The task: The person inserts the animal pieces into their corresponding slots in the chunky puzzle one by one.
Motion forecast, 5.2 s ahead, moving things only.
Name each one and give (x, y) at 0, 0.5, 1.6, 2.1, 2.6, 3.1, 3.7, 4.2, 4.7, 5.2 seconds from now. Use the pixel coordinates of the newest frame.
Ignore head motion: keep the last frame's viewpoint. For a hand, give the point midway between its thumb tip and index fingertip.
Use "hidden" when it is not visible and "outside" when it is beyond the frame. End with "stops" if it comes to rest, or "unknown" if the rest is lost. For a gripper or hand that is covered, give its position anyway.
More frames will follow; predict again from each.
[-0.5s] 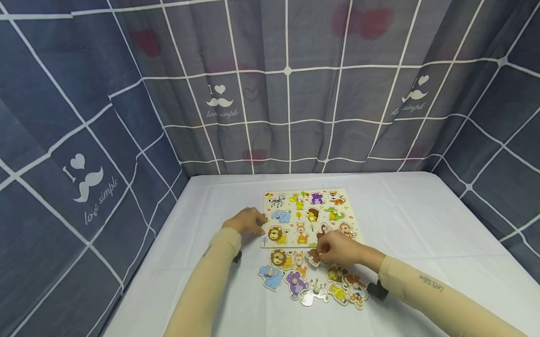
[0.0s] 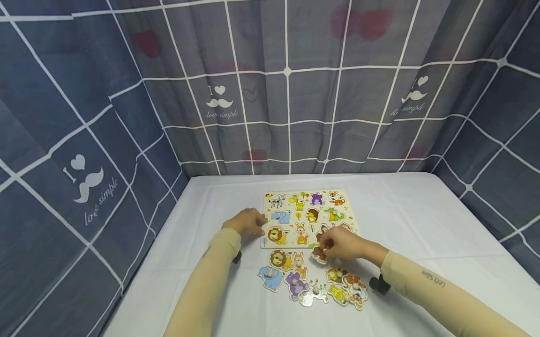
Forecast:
brown gorilla puzzle piece: (320, 254) (324, 246) (325, 239) (324, 239) stops
right hand: (325, 256) (330, 250) (328, 241) (327, 239) (326, 238) (325, 237) (323, 236) (323, 237) (324, 235) (329, 235)

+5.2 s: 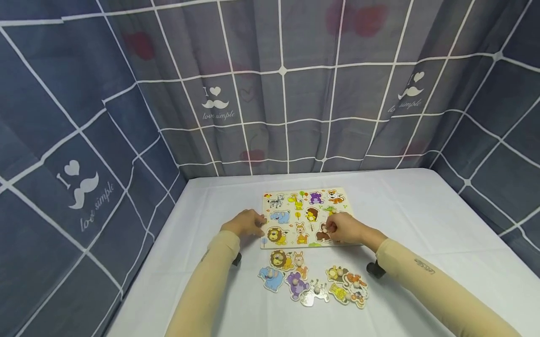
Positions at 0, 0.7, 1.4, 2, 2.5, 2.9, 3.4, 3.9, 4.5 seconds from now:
orange tiger puzzle piece: (354, 280) (354, 280) (354, 280) (357, 284) (356, 285) (356, 286) (356, 286) (356, 281) (351, 265)
right hand: (329, 234) (337, 254) (348, 283) (360, 289) (359, 294) (360, 294) (361, 293) (361, 284) (356, 270)

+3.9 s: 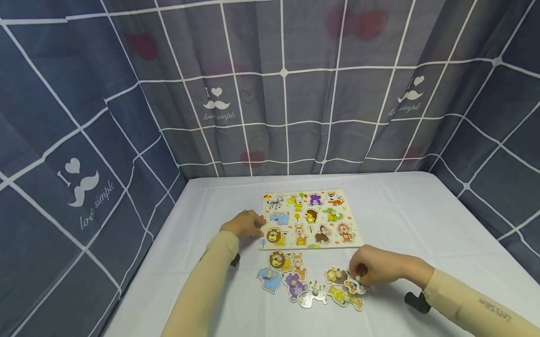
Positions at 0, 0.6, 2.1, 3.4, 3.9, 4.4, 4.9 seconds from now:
orange tiger puzzle piece: (354, 283) (350, 267) (344, 234) (347, 215) (339, 209) (338, 204) (337, 202)
right hand: (359, 285) (355, 272) (347, 238) (346, 216) (338, 209) (337, 205) (336, 203)

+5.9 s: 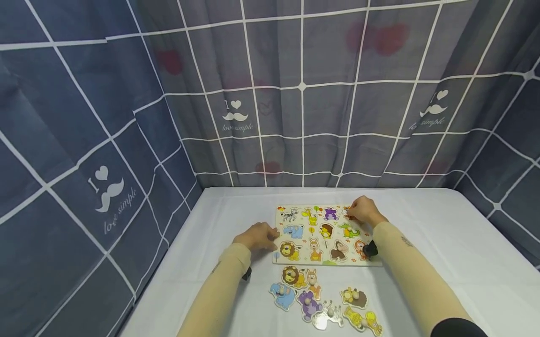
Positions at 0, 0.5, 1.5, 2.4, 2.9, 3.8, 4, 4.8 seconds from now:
right hand: (352, 216) (350, 216) (348, 219) (349, 250) (354, 275) (361, 323) (362, 326) (362, 328)

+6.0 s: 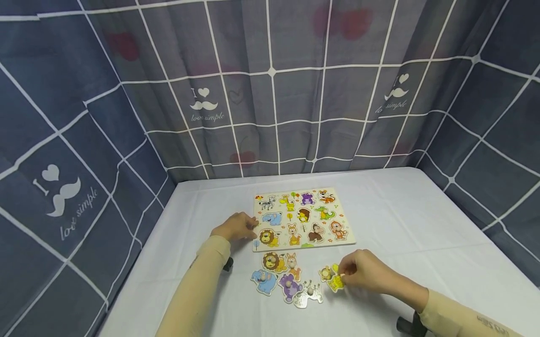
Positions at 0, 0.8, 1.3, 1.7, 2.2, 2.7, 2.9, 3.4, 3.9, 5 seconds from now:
yellow giraffe puzzle piece: (337, 280) (333, 257) (325, 241) (320, 235) (312, 225) (306, 215) (304, 214) (296, 206) (290, 205) (288, 205)
right hand: (341, 283) (335, 258) (329, 243) (322, 234) (313, 224) (307, 214) (305, 212) (299, 207) (292, 205) (288, 203)

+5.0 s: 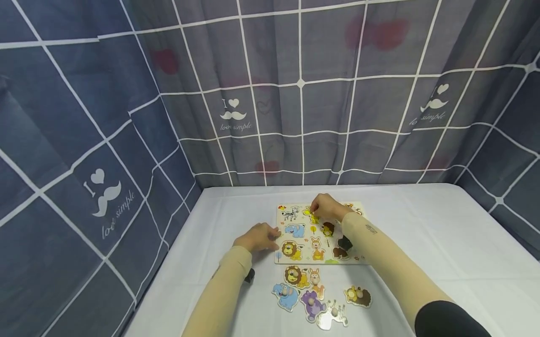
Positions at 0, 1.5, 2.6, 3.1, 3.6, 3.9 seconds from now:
right hand: (312, 214) (311, 215) (314, 213) (321, 217) (325, 224) (320, 236)

